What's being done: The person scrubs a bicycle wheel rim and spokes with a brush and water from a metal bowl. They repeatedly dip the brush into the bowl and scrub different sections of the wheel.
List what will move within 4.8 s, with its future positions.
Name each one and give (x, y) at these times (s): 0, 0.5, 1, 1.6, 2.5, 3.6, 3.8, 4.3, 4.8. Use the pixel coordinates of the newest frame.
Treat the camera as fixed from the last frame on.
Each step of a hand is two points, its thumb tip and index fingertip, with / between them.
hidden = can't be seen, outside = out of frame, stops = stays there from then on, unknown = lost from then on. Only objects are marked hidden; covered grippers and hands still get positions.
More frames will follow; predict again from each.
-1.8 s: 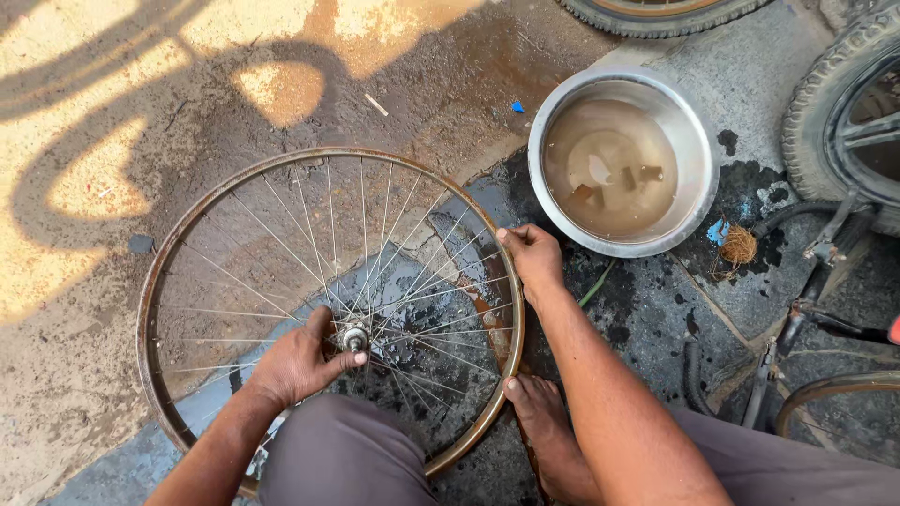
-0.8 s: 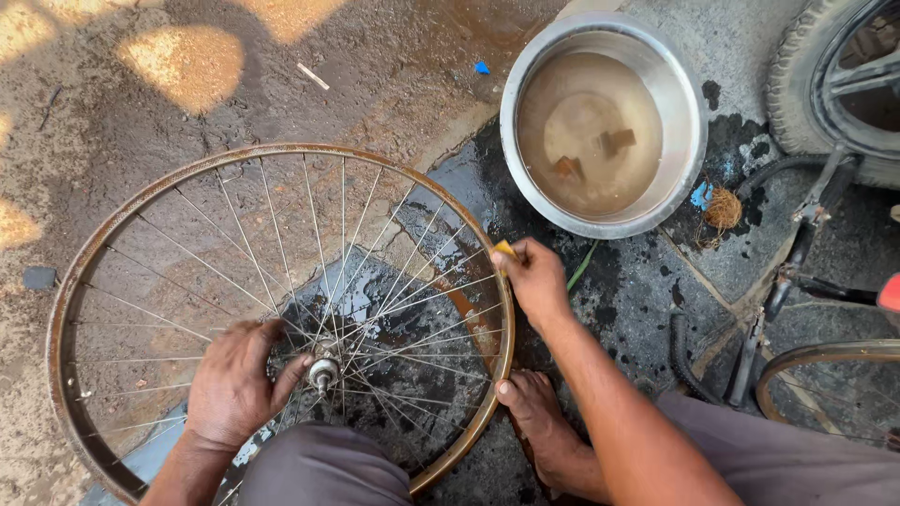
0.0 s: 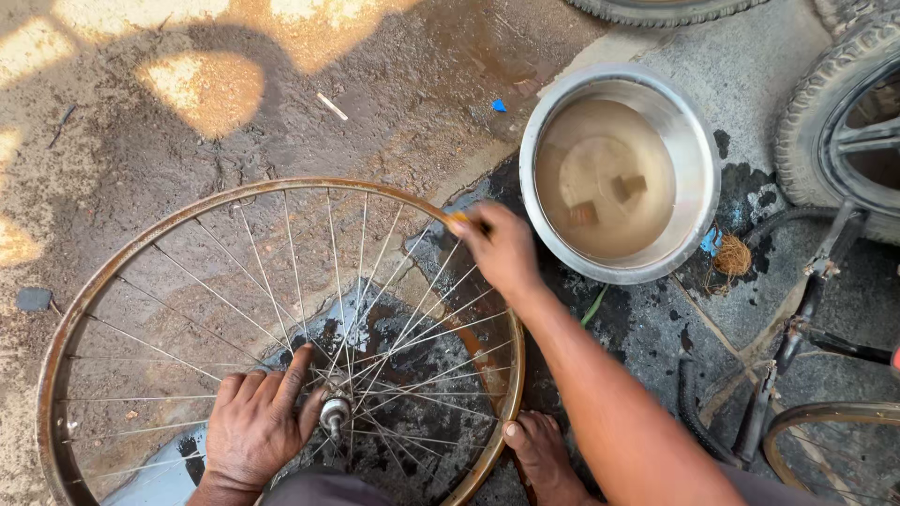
small yellow scrubbing pad: (461, 219) (485, 241) (503, 268) (404, 182) (488, 241) (351, 169) (428, 190) (60, 353) (69, 330)
left hand: (322, 389)/(301, 340) (322, 390)/(302, 337) (324, 385)/(305, 336) (322, 389)/(304, 339) (330, 374)/(303, 334) (331, 384)/(303, 346) (329, 379)/(298, 343) (347, 384)/(318, 349) (333, 385)/(301, 348)
right hand: (457, 228)/(462, 226) (473, 241)/(476, 245) (495, 262)/(500, 277) (403, 198)/(402, 191) (468, 224)/(481, 237) (348, 182)/(355, 184) (417, 193)/(430, 199) (61, 372)/(80, 352) outside

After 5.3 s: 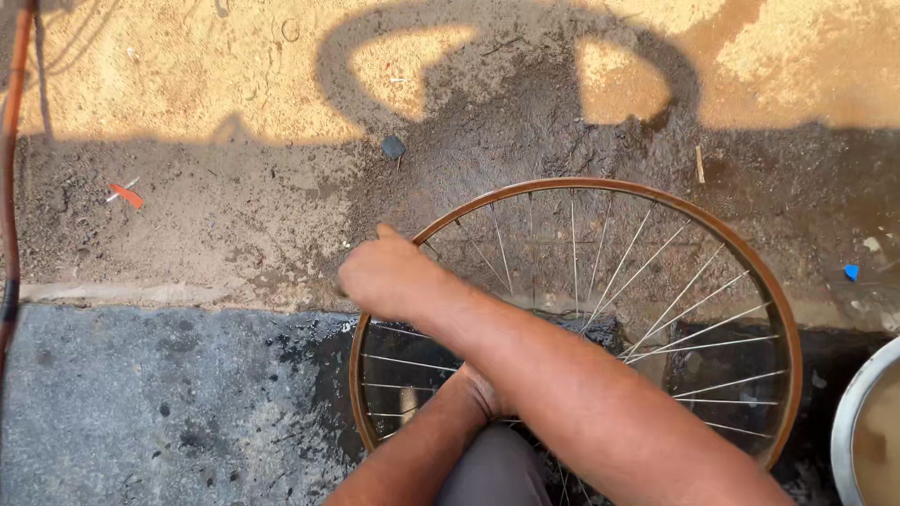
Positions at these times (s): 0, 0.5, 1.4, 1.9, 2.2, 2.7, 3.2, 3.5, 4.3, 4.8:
rusty spoked bicycle wheel: (574, 358) (565, 356) (547, 326) (536, 334) (542, 331) (541, 326) (541, 329) (541, 324) (550, 336) (544, 337)
small yellow scrubbing pad: (494, 159) (513, 150) (750, 457) (727, 473) (705, 505) (753, 437) (770, 369) (759, 414) (763, 421) (770, 411)
left hand: (575, 356)/(584, 319) (569, 370)/(573, 324) (583, 350)/(595, 313) (569, 354)/(584, 314) (566, 352)/(581, 309) (558, 348)/(573, 303) (551, 346)/(568, 305) (557, 342)/(570, 301) (572, 350)/(588, 309) (569, 354)/(581, 311)
right hand: (353, 296)/(356, 300) (512, 167)/(517, 161) (741, 454)/(732, 471) (716, 468)/(708, 475) (717, 478)/(711, 481) (746, 434)/(737, 434) (758, 366)/(753, 385) (751, 407)/(741, 426) (765, 389)/(759, 412) (772, 373)/(766, 392)

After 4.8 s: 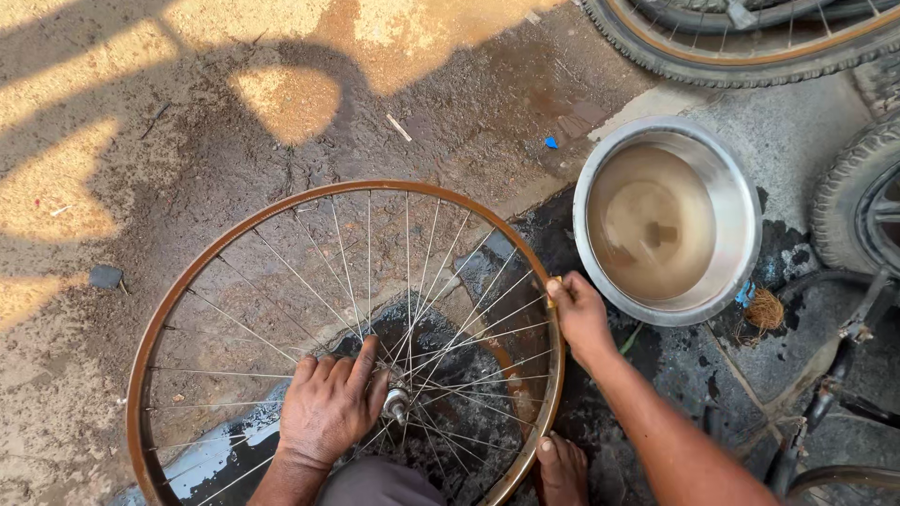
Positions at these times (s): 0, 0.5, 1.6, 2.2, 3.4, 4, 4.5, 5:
small yellow scrubbing pad: (554, 287) (426, 175) (542, 267) (573, 355) (546, 275) (303, 191) (544, 266) (488, 199)
right hand: (537, 261)/(544, 275) (422, 189)/(428, 190) (542, 284)/(552, 298) (563, 359)/(567, 373) (541, 278)/(542, 284) (299, 204)/(307, 201) (538, 267)/(539, 271) (478, 204)/(485, 210)

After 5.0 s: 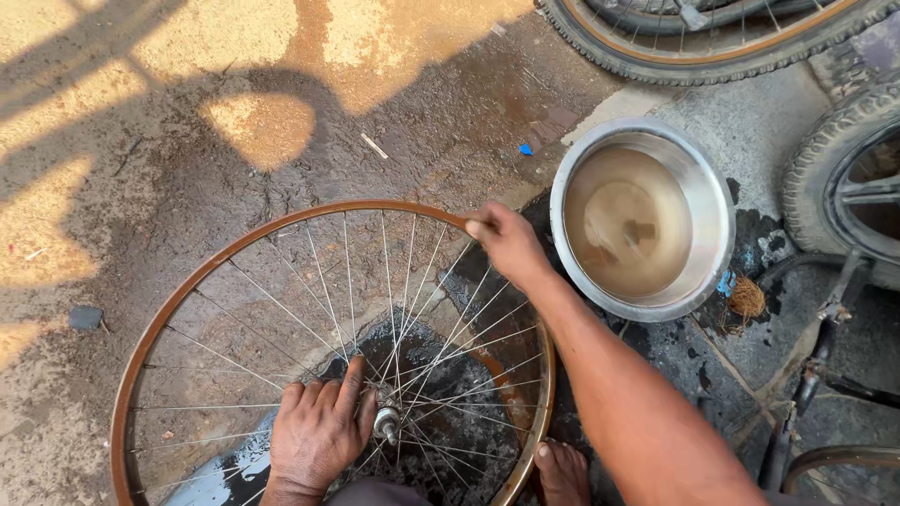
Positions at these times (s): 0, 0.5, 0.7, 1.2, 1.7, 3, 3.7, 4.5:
rusty spoked bicycle wheel: (352, 394) (356, 397) (362, 405) (370, 394) (375, 394) (352, 393) (349, 393) (346, 412)
small yellow scrubbing pad: (475, 218) (523, 274) (265, 225) (489, 228) hidden (563, 362) (472, 221) (435, 211)
left hand: (371, 393)/(353, 353) (376, 393)/(354, 356) (382, 402)/(361, 366) (381, 392)/(360, 356) (388, 394)/(367, 359) (378, 388)/(361, 350) (370, 401)/(356, 361) (367, 410)/(346, 372)
right hand: (466, 223)/(473, 229) (510, 263)/(519, 271) (273, 240)/(273, 236) (485, 235)/(485, 235) (134, 495)/(142, 500) (555, 344)/(559, 354) (475, 233)/(485, 235) (428, 221)/(435, 221)

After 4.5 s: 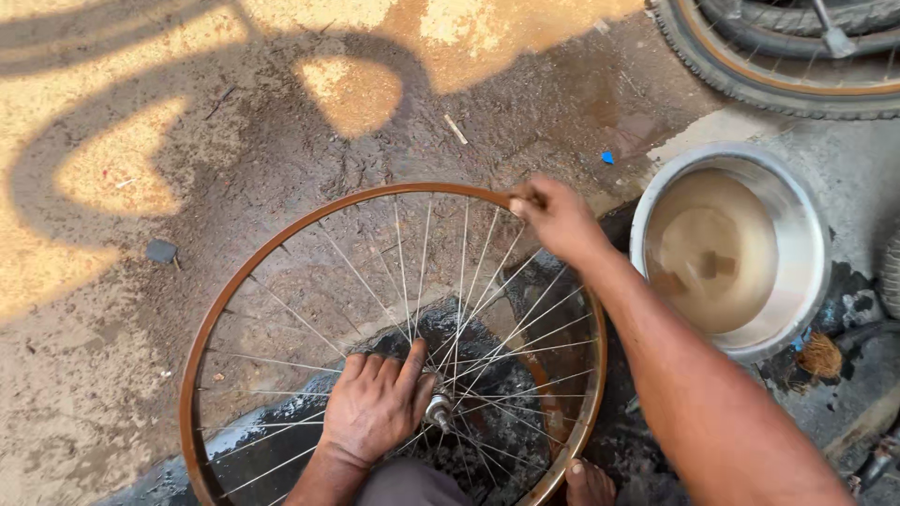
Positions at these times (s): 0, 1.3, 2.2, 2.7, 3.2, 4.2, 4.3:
small yellow scrubbing pad: (520, 197) (392, 179) (547, 310) (611, 364) hidden hidden hidden
left hand: (429, 381)/(414, 341) (426, 385)/(407, 348) (431, 380)/(414, 343) (410, 377)/(399, 341) (403, 461)/(378, 413) (442, 419)/(426, 338) (445, 424)/(428, 342)
right hand: (511, 206)/(517, 207) (384, 190)/(393, 191) (195, 394)/(199, 394) (611, 353)/(609, 368) (598, 296)/(602, 307) (598, 319)/(598, 334) (590, 300)/(588, 314)

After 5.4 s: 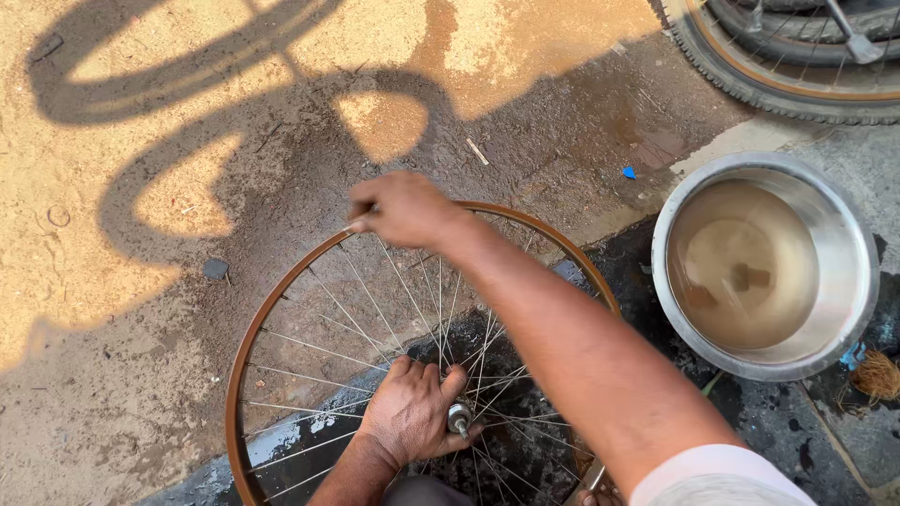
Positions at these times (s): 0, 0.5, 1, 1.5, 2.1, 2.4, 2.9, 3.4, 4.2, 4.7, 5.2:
rusty spoked bicycle wheel: (436, 391) (427, 388) (411, 378) (407, 387) (406, 387) (408, 393) (413, 392) (410, 385) (419, 381) (418, 385) (427, 390)
left hand: (473, 436)/(445, 372) (473, 426)/(441, 365) (464, 418)/(442, 353) (457, 428)/(437, 365) (460, 433)/(440, 368) (463, 431)/(442, 367) (464, 435)/(442, 373) (459, 430)/(435, 367) (464, 422)/(436, 365) (464, 426)/(438, 369) (471, 426)/(441, 369)
right hand: (354, 226)/(361, 225) (593, 272)/(595, 278) (608, 316)/(610, 326) (590, 295)/(596, 289) (595, 303)/(604, 308) (523, 240)/(534, 242) (550, 247)/(562, 255) (492, 210)/(496, 208) (595, 284)/(598, 290) (586, 268)/(589, 280) (567, 241)/(579, 252)

